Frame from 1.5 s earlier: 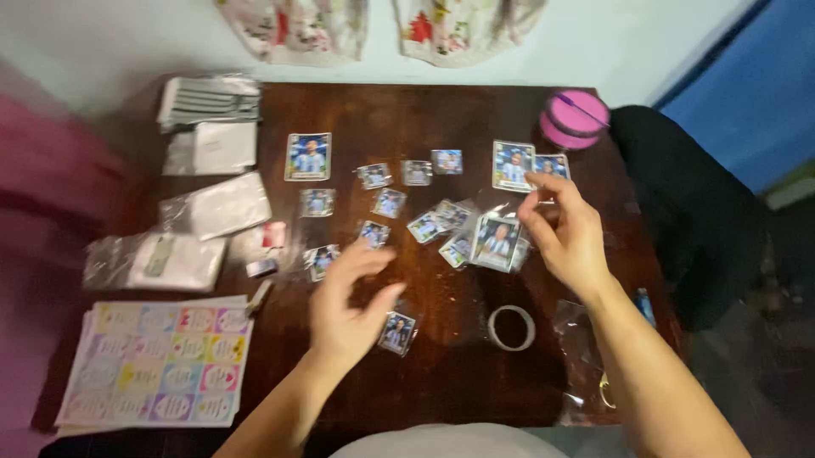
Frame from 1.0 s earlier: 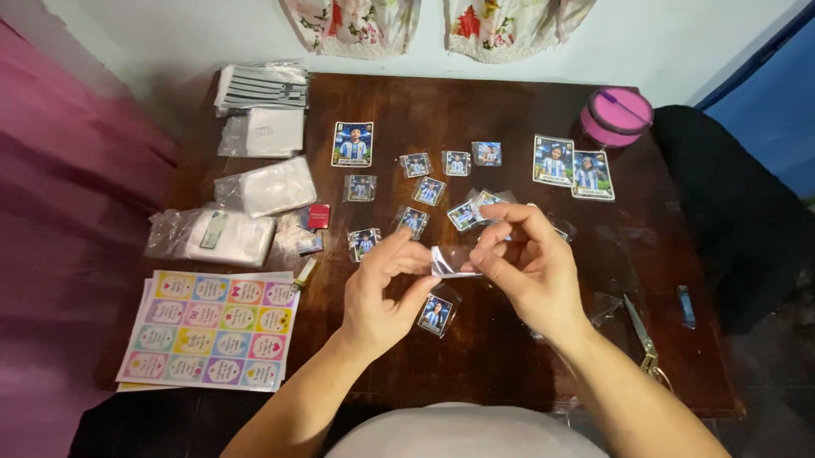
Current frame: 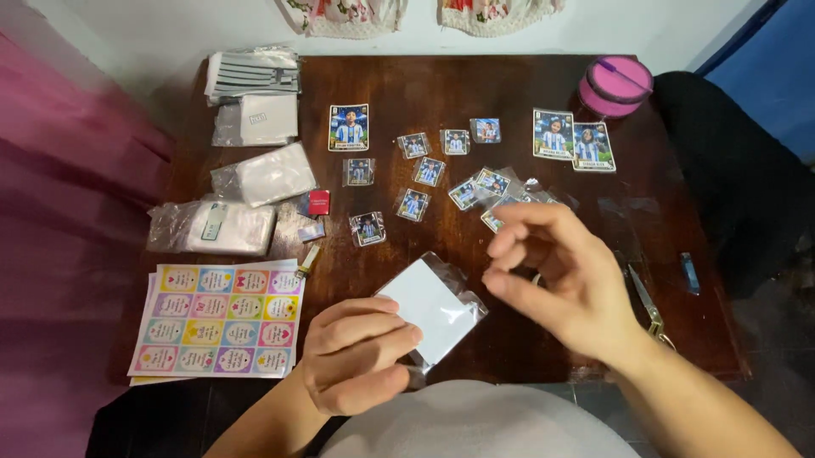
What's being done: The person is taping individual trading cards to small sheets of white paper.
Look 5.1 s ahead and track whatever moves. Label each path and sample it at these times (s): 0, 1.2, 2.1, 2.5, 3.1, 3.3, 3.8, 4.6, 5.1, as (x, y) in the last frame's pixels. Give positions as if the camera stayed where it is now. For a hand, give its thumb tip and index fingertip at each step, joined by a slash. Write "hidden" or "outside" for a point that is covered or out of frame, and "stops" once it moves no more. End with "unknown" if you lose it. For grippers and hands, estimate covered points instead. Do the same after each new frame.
small trading card in clear sleeve: (430, 309) (418, 342) (445, 274) (454, 142) stops
small trading card in clear sleeve: (466, 195) (466, 195) (466, 195) (466, 195) (466, 195) (468, 199) (459, 214) (458, 261) (453, 266)
left hand: (408, 366)/(400, 364) (414, 381)/(397, 383) (411, 306)/(388, 266) (419, 309)/(417, 271) (477, 264)/(476, 255) (462, 212)/(447, 186) (445, 221)/(434, 224) (449, 271)/(450, 273) (435, 281)/(431, 246)
right hand: (490, 287)/(493, 223) (428, 347)/(436, 323) (446, 277)/(443, 273) (458, 202)/(457, 198) (539, 271)/(543, 268) (575, 300)/(580, 278) (575, 292)/(586, 265) (484, 255)/(504, 225) (482, 263)/(500, 230)

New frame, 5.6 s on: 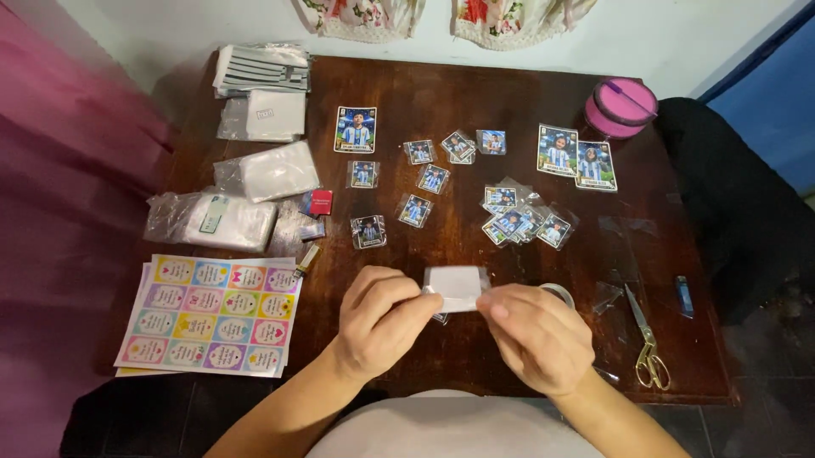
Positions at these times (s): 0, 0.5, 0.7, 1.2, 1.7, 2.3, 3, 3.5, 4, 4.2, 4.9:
small trading card in clear sleeve: (455, 288) (464, 315) (461, 313) (461, 307) (463, 306) (398, 201) (430, 162) stops
roll of clear tape: (554, 300) (554, 300) (554, 300) (554, 300) (554, 300) (554, 300) (554, 300) (559, 315) (549, 336) (554, 322) (591, 288)
left hand: (434, 302)/(433, 294) (426, 338)/(438, 337) (425, 336)/(436, 338) (428, 324)/(432, 335) (431, 341)/(429, 332) (389, 201)/(384, 193) (407, 266)/(405, 260) (442, 315)/(441, 306) (533, 311)/(541, 299) (529, 302)/(540, 289) (526, 297)/(544, 284)
right hand: (484, 304)/(500, 295) (484, 316)/(482, 305) (464, 323)/(464, 318) (451, 328)/(446, 305) (491, 278)/(486, 252) (587, 439)/(562, 443) (523, 340)/(533, 324) (525, 311)/(527, 309) (536, 312)/(534, 310) (528, 317)/(537, 296) (579, 344)/(595, 338)

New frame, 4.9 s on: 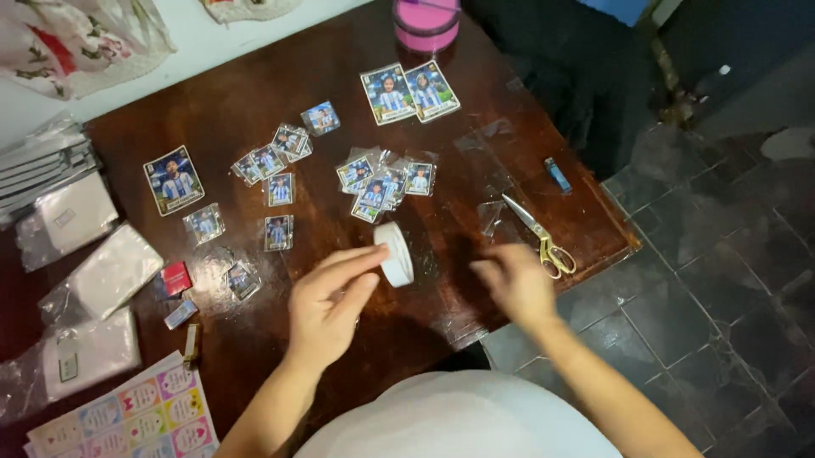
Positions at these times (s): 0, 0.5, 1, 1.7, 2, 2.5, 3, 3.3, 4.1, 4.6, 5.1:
roll of clear tape: (393, 253) (349, 274) (333, 324) (340, 324) (339, 308) (339, 324) (343, 333) (334, 311) (341, 320) (341, 327) (336, 319)
gold-handled scissors: (542, 238) (532, 234) (470, 280) (459, 271) (466, 272) (456, 270) (452, 267) (453, 257) (437, 264) (452, 279) (464, 281)
left hand: (372, 275)/(381, 254) (315, 259)/(333, 239) (305, 297)/(345, 280) (333, 305)/(345, 272) (332, 299)/(331, 246) (319, 315)/(317, 236) (322, 315)/(313, 233) (316, 312)/(317, 237) (331, 282)/(338, 279) (333, 288)/(343, 281) (285, 279)/(309, 242)
right hand: (478, 266)/(490, 252) (541, 263)/(547, 260) (519, 337)/(521, 286) (509, 318)/(512, 285) (515, 332)/(520, 282) (506, 323)/(508, 276) (510, 313)/(500, 273) (510, 302)/(511, 269) (485, 310)/(492, 265) (502, 343)/(510, 278) (516, 341)/(520, 282)

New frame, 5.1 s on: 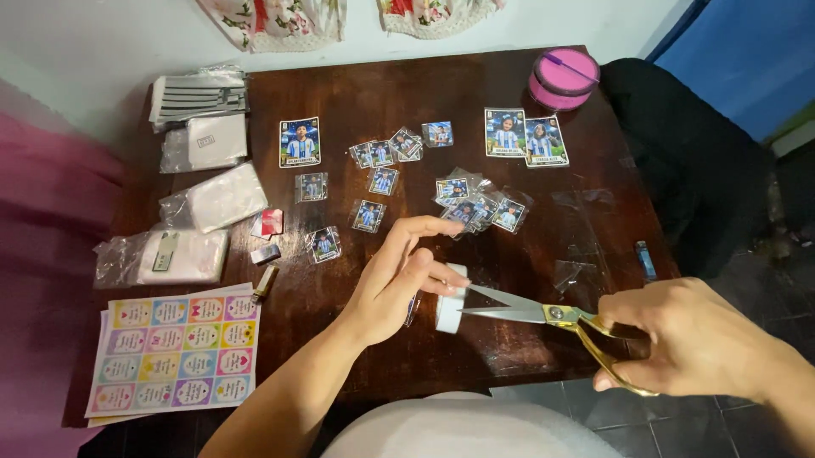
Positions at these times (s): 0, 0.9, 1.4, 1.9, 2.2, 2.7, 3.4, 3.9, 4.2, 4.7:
small trading card in clear sleeve: (411, 310) (411, 310) (411, 310) (411, 310) (411, 310) (411, 310) (411, 310) (411, 310) (391, 302) (382, 299)
roll of clear tape: (451, 299) (460, 314) (503, 281) (544, 285) (547, 298) stops
gold-handled scissors: (558, 314) (549, 312) (619, 319) (633, 313) stops
left hand: (421, 249)/(442, 227) (434, 273)/(460, 234) (477, 250)/(487, 229) (517, 254)/(524, 235) (531, 281)/(533, 250) (407, 258)/(433, 232) (372, 286)/(376, 239) (385, 321)/(357, 275) (387, 320)/(362, 271) (375, 300)/(329, 247)
right hand: (596, 389)/(614, 335) (594, 375)/(602, 350) (618, 360)/(633, 350) (606, 332)/(620, 319) (537, 318)/(544, 296) (533, 297)/(533, 272) (422, 270)/(425, 271) (412, 300)/(420, 264) (416, 296)/(416, 269) (410, 281)/(416, 240)

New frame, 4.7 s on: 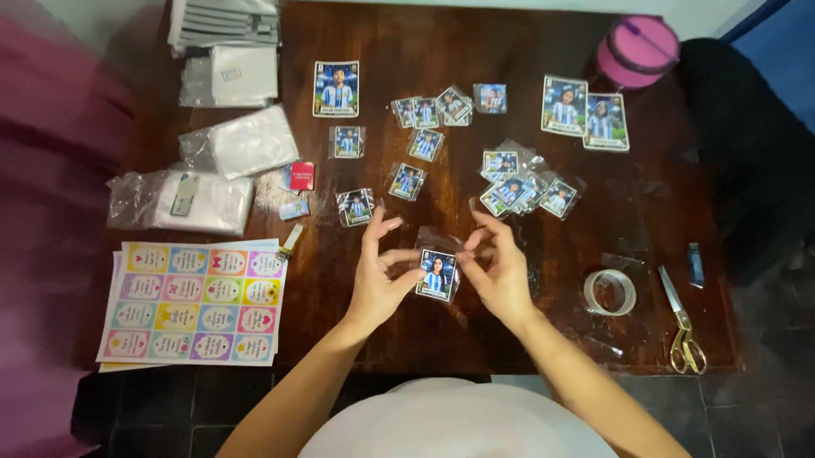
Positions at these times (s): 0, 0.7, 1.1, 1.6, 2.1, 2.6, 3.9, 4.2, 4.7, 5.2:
small trading card in clear sleeve: (437, 275) (462, 264) (461, 291) (474, 324) (461, 351) (472, 384) (474, 382) (465, 349) (420, 263) (411, 135)
left hand: (421, 272)/(379, 210) (440, 266)/(376, 191) (443, 282)/(421, 271) (398, 380)/(398, 356) outside/(433, 396) outside/(433, 423) outside/(436, 429) (437, 425)/(436, 404) (371, 275)/(325, 233) (365, 311)/(335, 270)
right hand: (461, 257)/(475, 215) (473, 264)/(496, 213) (474, 284)/(495, 240) (487, 330)/(508, 321) (486, 356)/(502, 359) (490, 367)/(505, 363) (468, 386)/(459, 282) (465, 354)/(453, 273) (434, 269)/(433, 269) (400, 193)/(410, 180)

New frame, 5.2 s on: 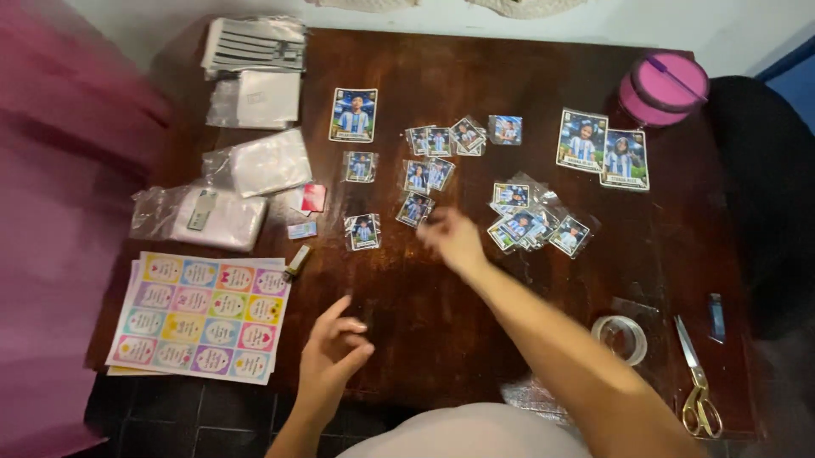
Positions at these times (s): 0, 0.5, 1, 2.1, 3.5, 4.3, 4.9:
small trading card in clear sleeve: (520, 225) (520, 225) (520, 225) (545, 223) (500, 312) (489, 401) (477, 418)
left hand: (367, 349)/(345, 302) (471, 332)/(488, 293) (483, 299)/(493, 261) (445, 326)/(446, 293) (471, 277)/(474, 272) (456, 372)/(455, 374) (451, 402)/(456, 409)
right hand: (420, 230)/(432, 216) (498, 291)/(496, 288) (576, 280)/(581, 256) (536, 213)/(579, 190) (523, 295)/(559, 253) (522, 385)/(538, 377) (522, 421)/(538, 417)

